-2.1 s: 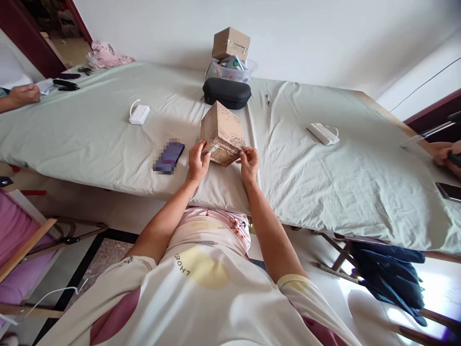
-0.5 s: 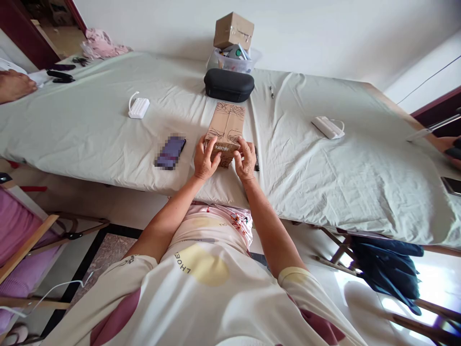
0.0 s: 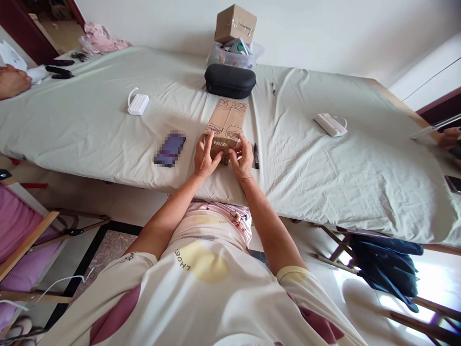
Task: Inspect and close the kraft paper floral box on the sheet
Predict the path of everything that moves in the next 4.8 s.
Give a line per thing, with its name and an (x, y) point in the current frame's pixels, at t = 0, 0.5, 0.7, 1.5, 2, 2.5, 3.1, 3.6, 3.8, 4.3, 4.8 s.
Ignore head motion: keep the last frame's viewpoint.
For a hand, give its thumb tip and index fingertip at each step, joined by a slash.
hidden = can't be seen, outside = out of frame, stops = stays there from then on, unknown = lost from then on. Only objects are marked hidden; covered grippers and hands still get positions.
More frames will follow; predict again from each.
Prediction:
kraft paper floral box: (225, 129) (223, 126) (223, 125) (226, 127) (233, 133) (233, 135) (226, 129) stops
left hand: (222, 152)/(211, 133) (216, 145)/(206, 137) (214, 146)/(201, 134) (224, 150)/(199, 130) (220, 155)/(205, 129) (214, 154)/(204, 128) (206, 144)/(199, 129) (204, 142)/(200, 131) (202, 141)/(198, 135) (201, 143)/(200, 135) (214, 147)/(209, 135)
right hand: (228, 147)/(235, 133) (228, 155)/(229, 157) (224, 156)/(225, 159) (221, 155)/(222, 138) (243, 145)/(246, 131) (254, 145)/(264, 129) (240, 153)/(245, 141) (243, 152)/(247, 143) (244, 151)/(246, 142) (254, 144)/(252, 140) (242, 147)/(243, 135)

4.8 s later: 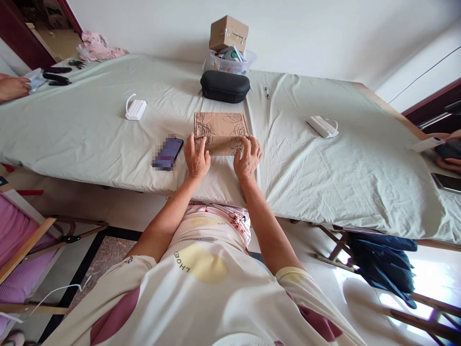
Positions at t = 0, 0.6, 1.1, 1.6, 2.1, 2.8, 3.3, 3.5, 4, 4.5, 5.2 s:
left hand: (211, 150)/(206, 138) (215, 153)/(219, 139) (211, 151)/(209, 137) (206, 149)/(202, 135) (206, 150)/(203, 137) (206, 150)/(204, 139) (206, 149)/(199, 134) (205, 149)/(195, 133) (206, 148)/(192, 133) (211, 156)/(187, 135) (196, 156)/(187, 135)
right hand: (239, 150)/(239, 138) (219, 153)/(218, 139) (236, 151)/(238, 135) (238, 152)/(241, 134) (250, 159)/(250, 152) (255, 154)/(255, 144) (239, 157)/(239, 148) (237, 157)/(239, 149) (231, 158)/(238, 153) (225, 161)/(242, 145) (236, 156)/(239, 146)

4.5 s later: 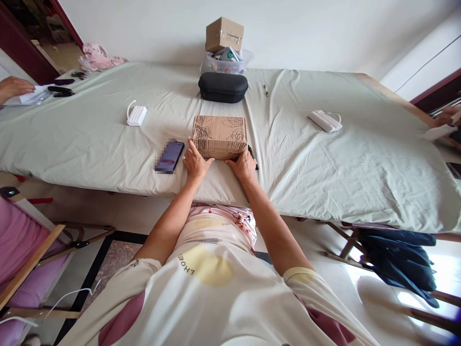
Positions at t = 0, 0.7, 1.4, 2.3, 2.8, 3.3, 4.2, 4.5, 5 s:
kraft paper floral box: (220, 136) (218, 136) (219, 136) (220, 134) (219, 135) (219, 136) (213, 135) stops
left hand: (212, 158)/(187, 138) (197, 158)/(188, 138) (204, 153)/(186, 138) (215, 157)/(219, 141) (211, 157)/(211, 139) (206, 153)/(199, 138) (208, 151)/(196, 137) (220, 155)/(211, 140) (222, 156)/(209, 141)
right hand: (227, 161)/(243, 145) (237, 157)/(240, 146) (233, 151)/(240, 147) (225, 154)/(225, 140) (240, 150)/(241, 137) (240, 151)/(243, 136) (226, 154)/(231, 153) (221, 157)/(225, 160) (229, 155)/(224, 153)

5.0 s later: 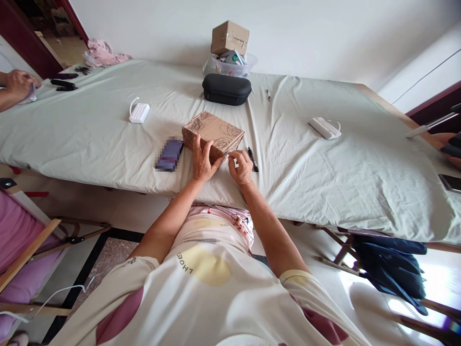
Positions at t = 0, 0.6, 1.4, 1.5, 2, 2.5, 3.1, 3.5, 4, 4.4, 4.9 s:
kraft paper floral box: (212, 136) (214, 134) (220, 135) (220, 135) (221, 135) (222, 136) (221, 136) (221, 136) (222, 136) (219, 139) (216, 134)
left hand: (223, 157)/(211, 141) (221, 157)/(213, 141) (216, 154)/(215, 143) (215, 153)/(214, 143) (210, 151)/(209, 138) (209, 154)/(204, 141) (204, 156)/(203, 144) (203, 158)/(202, 145) (204, 157)/(199, 141) (204, 149)/(191, 137) (223, 157)/(218, 145)
right hand: (230, 157)/(226, 154) (222, 160)/(217, 151) (241, 150)/(242, 139) (242, 151)/(245, 138) (236, 157)/(242, 143) (234, 158)/(237, 147) (232, 160)/(236, 150) (231, 160)/(236, 158) (233, 153)/(245, 137) (230, 157)/(228, 149) (221, 161)/(215, 151)

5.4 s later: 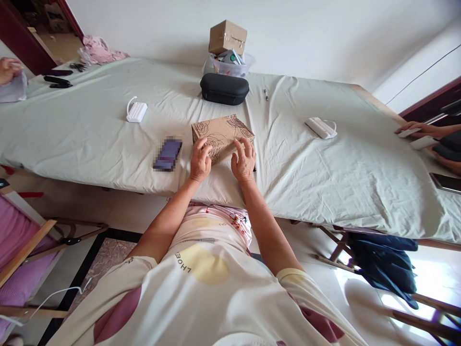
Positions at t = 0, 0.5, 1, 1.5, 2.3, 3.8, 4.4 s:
left hand: (208, 152)/(212, 147) (200, 149)/(200, 140) (201, 151)/(197, 142) (200, 147)/(200, 139) (222, 154)/(229, 137) (209, 152)/(209, 135) (210, 151)/(208, 134)
right hand: (234, 154)/(233, 140) (245, 152)/(251, 137) (238, 156)/(246, 144) (250, 151)/(255, 138) (246, 151)/(249, 137) (249, 151)/(246, 138) (243, 150)/(244, 145)

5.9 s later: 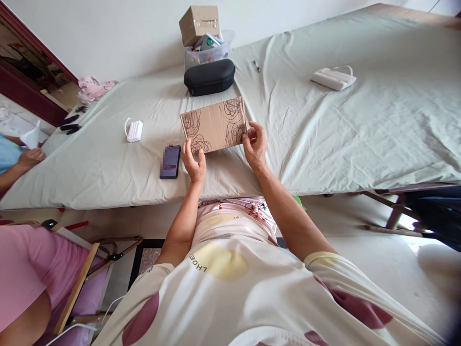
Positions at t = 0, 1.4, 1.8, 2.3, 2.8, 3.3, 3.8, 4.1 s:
left hand: (198, 149)/(188, 140) (222, 154)/(221, 136) (205, 149)/(195, 136) (223, 149)/(219, 139) (208, 146)/(212, 140) (209, 150)/(209, 137) (209, 150)/(206, 139) (204, 150)/(198, 142)
right hand: (242, 134)/(245, 122) (240, 134)/(236, 132) (240, 135)/(236, 133) (224, 150)/(216, 145) (240, 135)/(237, 126) (235, 139)/(235, 136) (235, 142)/(235, 140) (241, 133)/(236, 131)

